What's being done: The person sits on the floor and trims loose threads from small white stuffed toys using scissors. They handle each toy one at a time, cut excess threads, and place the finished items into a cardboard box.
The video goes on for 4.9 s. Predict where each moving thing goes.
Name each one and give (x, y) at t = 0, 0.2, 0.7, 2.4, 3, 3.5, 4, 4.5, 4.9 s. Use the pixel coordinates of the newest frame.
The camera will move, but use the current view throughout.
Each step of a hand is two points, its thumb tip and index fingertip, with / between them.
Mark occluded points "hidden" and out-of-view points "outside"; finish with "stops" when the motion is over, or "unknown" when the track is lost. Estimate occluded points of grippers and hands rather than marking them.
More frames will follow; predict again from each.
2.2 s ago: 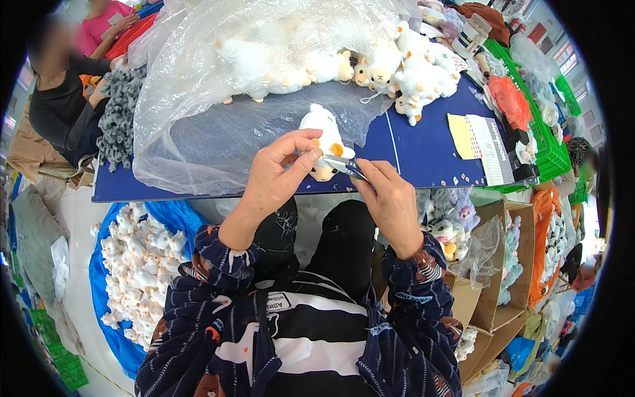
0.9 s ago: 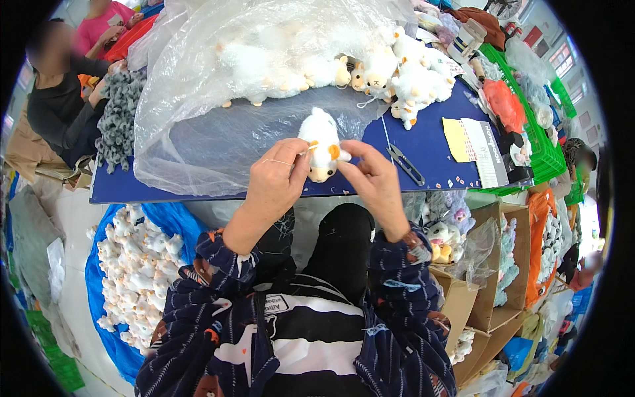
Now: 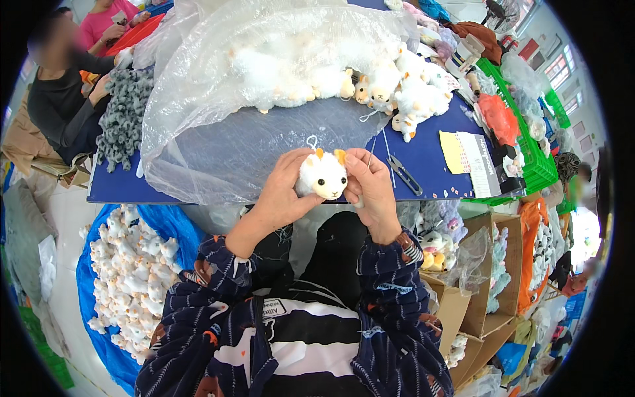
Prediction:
white plush lamb with orange horns: (323, 175) (322, 179) (317, 169) (321, 157) (323, 156) (323, 156) (333, 155) (305, 158) (309, 172)
left hand: (322, 197)/(315, 157) (321, 203)/(317, 166) (319, 179)/(320, 166) (313, 172)/(315, 153) (316, 157)/(316, 150) (301, 189)/(306, 172) (288, 164)/(300, 171) (304, 161)/(306, 148) (312, 172)/(313, 156)
right hand: (347, 156)/(341, 158) (341, 162)/(336, 164) (350, 171)/(350, 166) (330, 173)/(335, 161) (324, 175)/(328, 170) (330, 200)/(335, 182) (353, 180)/(355, 178) (352, 186)/(353, 176) (383, 223)/(373, 224)

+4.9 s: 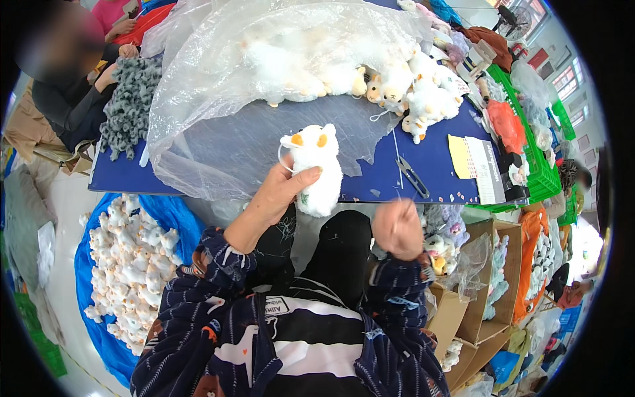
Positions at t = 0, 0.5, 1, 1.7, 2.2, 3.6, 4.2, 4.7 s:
white plush lamb with orange horns: (316, 169) (321, 185) (323, 184) (316, 165) (322, 176) (345, 169) (336, 167) (342, 163)
left hand: (318, 169)/(320, 153) (331, 196)/(327, 172) (322, 203)/(323, 168) (319, 185)/(309, 149) (312, 190)/(308, 159) (323, 165)/(328, 158) (327, 183)/(320, 166) (325, 181)/(321, 161)
right hand: (389, 224)/(379, 225) (329, 180)/(337, 153) (339, 189)/(346, 168) (354, 178)/(362, 160) (331, 198)/(343, 169) (350, 192)/(363, 168) (341, 185)/(344, 164) (333, 198)/(352, 162)

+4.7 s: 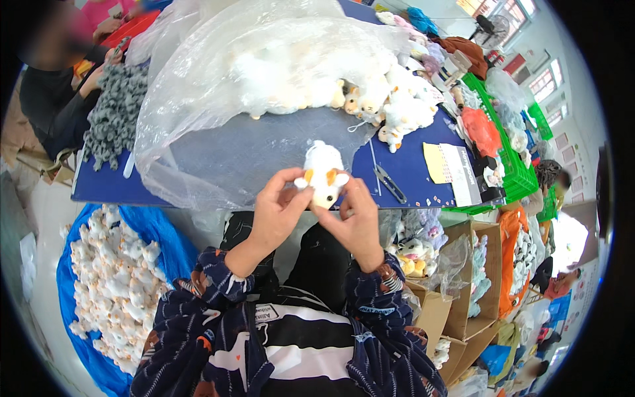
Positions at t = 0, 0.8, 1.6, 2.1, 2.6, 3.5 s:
white plush lamb with orange horns: (323, 174) (36, 281) hidden hidden hidden hidden
white plush lamb with orange horns: (400, 119) (403, 119) (303, 178) (298, 194) (310, 181) (306, 168)
left hand: (307, 191)/(303, 172) (62, 263)/(55, 218) (308, 194)/(312, 167) (291, 216)/(302, 184) (311, 195)/(304, 162) (295, 174)/(296, 167)
right hand: (316, 207)/(333, 172) (399, 124)/(389, 129) (335, 202)/(337, 192) (317, 196)/(315, 184) (334, 157)/(328, 162) (318, 176)/(318, 173)

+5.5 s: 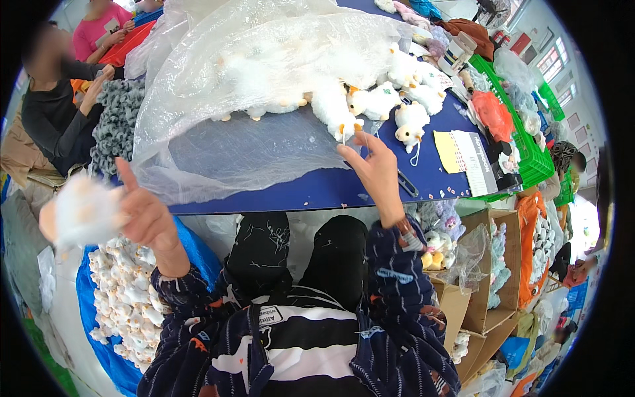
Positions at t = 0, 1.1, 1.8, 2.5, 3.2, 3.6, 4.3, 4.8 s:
white plush lamb with orange horns: (334, 111) (323, 178) (317, 157) (309, 151) (311, 154) (314, 152) stops
left hand: (113, 211)/(129, 158) (326, 200)/(309, 167) (324, 158)/(313, 146) (302, 166)/(300, 160) (302, 168)/(298, 172) (306, 169)/(304, 168) (305, 163)/(303, 160) (306, 162)/(305, 159)
right hand: (343, 151)/(351, 140) (346, 169)/(338, 162) (331, 181)/(342, 154) (327, 166)/(328, 159) (328, 179)/(331, 173) (342, 181)/(346, 170) (402, 193)/(407, 183) (406, 191)/(409, 179)

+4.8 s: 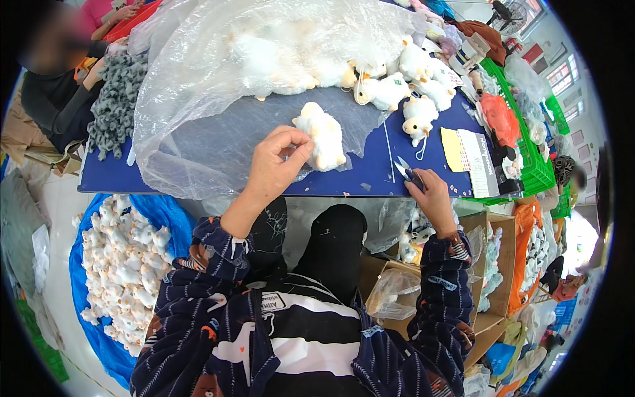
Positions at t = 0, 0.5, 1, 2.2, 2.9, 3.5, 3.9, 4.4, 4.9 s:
small dark thread snips: (410, 175) (340, 148) (340, 153) (393, 155) stops
white plush lamb with orange horns: (320, 136) (321, 137) (322, 137) (310, 149) (63, 196) hidden hidden hidden hidden
white plush lamb with orange horns: (419, 118) (419, 118) (419, 118) (419, 118) (419, 118) (373, 142) (317, 167) (317, 167) (311, 158)
left hand: (308, 146)/(308, 144) (311, 147)/(310, 144) (310, 147)/(310, 143) (295, 168)/(284, 132) (68, 231)/(75, 157) (323, 194)/(332, 153) (328, 194)/(324, 151) (317, 186)/(314, 152) (308, 150)/(311, 150)
right hand: (408, 185)/(412, 172) (357, 162)/(357, 145) (355, 164)/(357, 152) (319, 172)/(354, 137) (401, 146)/(419, 132) (386, 159)/(387, 153) (349, 179)/(353, 160) (338, 159)/(333, 151) (317, 195)/(316, 172)

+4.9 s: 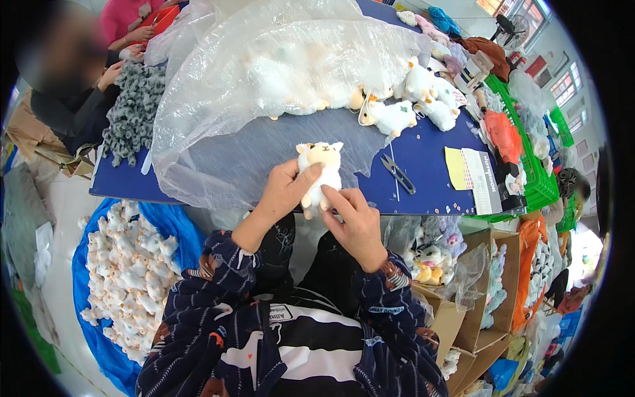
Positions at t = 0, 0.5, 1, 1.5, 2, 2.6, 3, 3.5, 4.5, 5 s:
white plush lamb with orange horns: (320, 177) (315, 177) (315, 181) (334, 173) (334, 169) (334, 174) (337, 171) (332, 171) (334, 181) (336, 180)
left hand: (319, 169)/(321, 169) (312, 162)/(311, 144) (309, 173)/(313, 156) (324, 184)/(306, 143) (322, 193)/(328, 182) (329, 209)/(330, 195) (326, 202)/(327, 193) (322, 199)/(324, 174) (314, 182)/(312, 163) (310, 161)/(311, 157)
right hand: (326, 213)/(325, 191) (322, 209)/(329, 187) (318, 210)/(330, 184) (335, 201)/(350, 178) (343, 198)/(352, 173) (346, 177)/(350, 169) (339, 210)/(345, 196) (337, 199)/(340, 193) (391, 179)/(402, 166) (402, 190)/(409, 183)

